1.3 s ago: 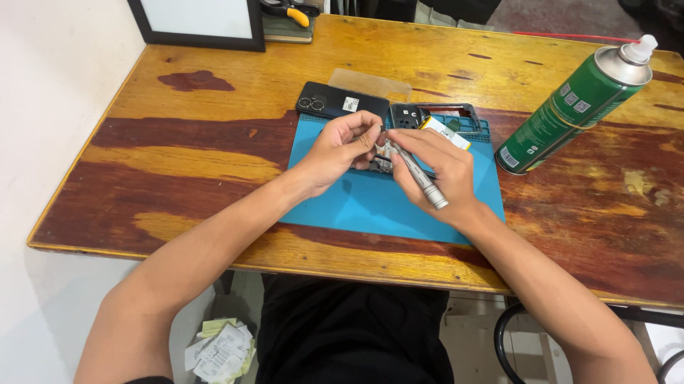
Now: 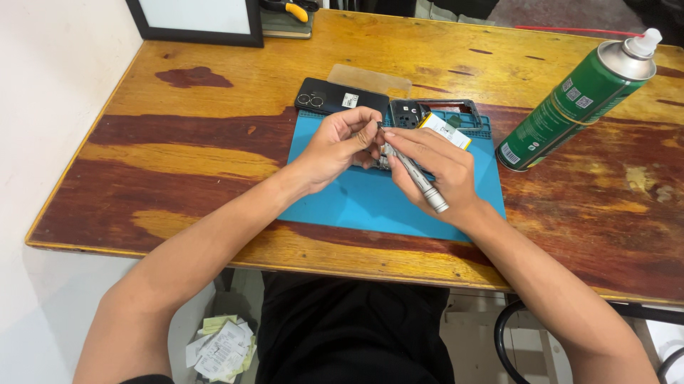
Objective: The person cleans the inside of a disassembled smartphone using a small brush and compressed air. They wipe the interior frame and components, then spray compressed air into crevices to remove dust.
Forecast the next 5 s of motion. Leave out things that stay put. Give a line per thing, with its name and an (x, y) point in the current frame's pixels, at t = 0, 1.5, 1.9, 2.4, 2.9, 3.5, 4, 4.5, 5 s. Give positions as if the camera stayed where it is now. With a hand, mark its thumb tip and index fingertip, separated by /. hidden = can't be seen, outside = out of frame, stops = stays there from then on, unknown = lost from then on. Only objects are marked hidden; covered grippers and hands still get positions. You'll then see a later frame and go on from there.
silver precision hand tool: (417, 176) (413, 175) (431, 152) (424, 156) (425, 158) (421, 166) (421, 167) (423, 167) (431, 162)
tiny black phone component: (379, 126) (378, 124) (389, 130) (390, 129) (393, 133) (385, 123) stops
left hand: (375, 125)/(383, 126) (374, 125)/(383, 126) (381, 132)/(389, 138) (383, 131)/(393, 138) (383, 134)/(392, 142) (373, 122)/(385, 122) (374, 121)/(386, 124) (374, 125)/(384, 128) (375, 125)/(384, 133)
right hand: (391, 156)/(387, 135) (388, 155)/(386, 130) (405, 127)/(402, 115) (396, 134)/(398, 127) (398, 135)/(400, 129) (393, 145)/(393, 128) (392, 146)/(394, 130) (393, 146)/(390, 133) (398, 146)/(391, 131)

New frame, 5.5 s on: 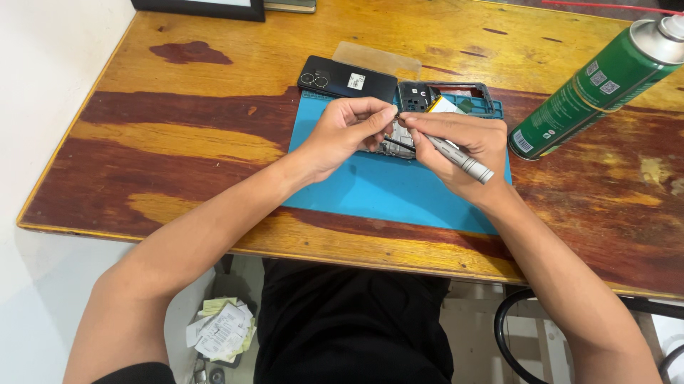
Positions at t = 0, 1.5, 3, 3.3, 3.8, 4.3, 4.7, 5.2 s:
silver precision hand tool: (450, 153) (466, 146) (454, 146) (458, 146) (445, 156) stops
right hand: (414, 133)/(409, 118) (431, 115)/(417, 114) (418, 121)/(413, 115) (425, 116)/(421, 107) (414, 129)/(412, 115) stops

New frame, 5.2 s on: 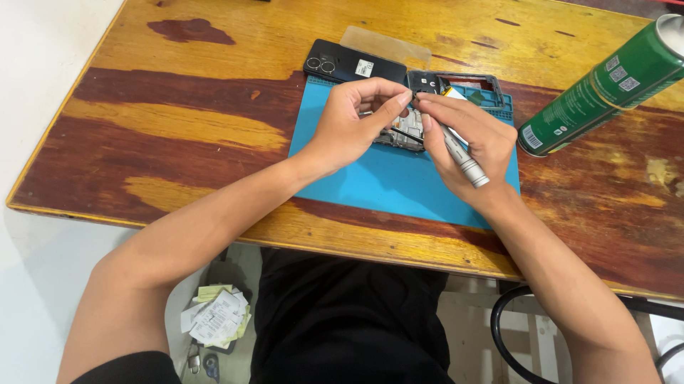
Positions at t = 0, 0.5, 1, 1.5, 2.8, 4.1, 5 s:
silver precision hand tool: (454, 148) (457, 148) (461, 150) (461, 150) (413, 175) (420, 165) (420, 165)
green spray can with red straw: (608, 87) (608, 87) (608, 87) (608, 87) (608, 87) (607, 91) (538, 107)
tiny black phone component: (414, 97) (413, 99) (414, 101) (412, 100) (402, 84) (400, 79) (410, 108)
left hand: (407, 101)/(413, 97) (407, 102)/(414, 100) (406, 102)/(413, 102) (405, 100)/(413, 102) (397, 89)/(403, 91) (393, 85)/(402, 89) (403, 110)/(409, 112)
right hand: (425, 117)/(423, 102) (425, 120)/(423, 106) (428, 122)/(424, 107) (426, 121)/(424, 106) (375, 182)/(412, 178) outside (537, 76)/(524, 83)

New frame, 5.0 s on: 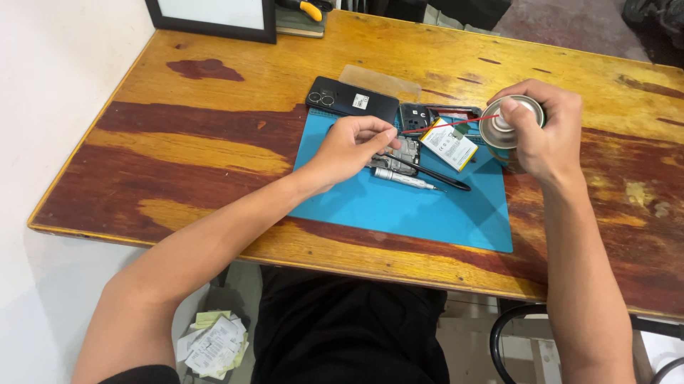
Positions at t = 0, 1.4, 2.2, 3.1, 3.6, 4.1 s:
green spray can with red straw: (509, 130) (561, 120) (576, 117) stops
tiny black phone component: (399, 133) (401, 132) (402, 136) (408, 140) (374, 192) (369, 190)
left hand: (393, 134)/(398, 136) (395, 135)/(399, 137) (399, 142)/(402, 144) (401, 143)/(403, 143) (372, 192)/(375, 189) (359, 188)/(363, 185)
right hand: (506, 104)/(497, 111) (635, 58)/(591, 65) (667, 84)/(657, 72) (414, 145)/(414, 144) (414, 194)/(420, 181) (419, 174)/(423, 163)

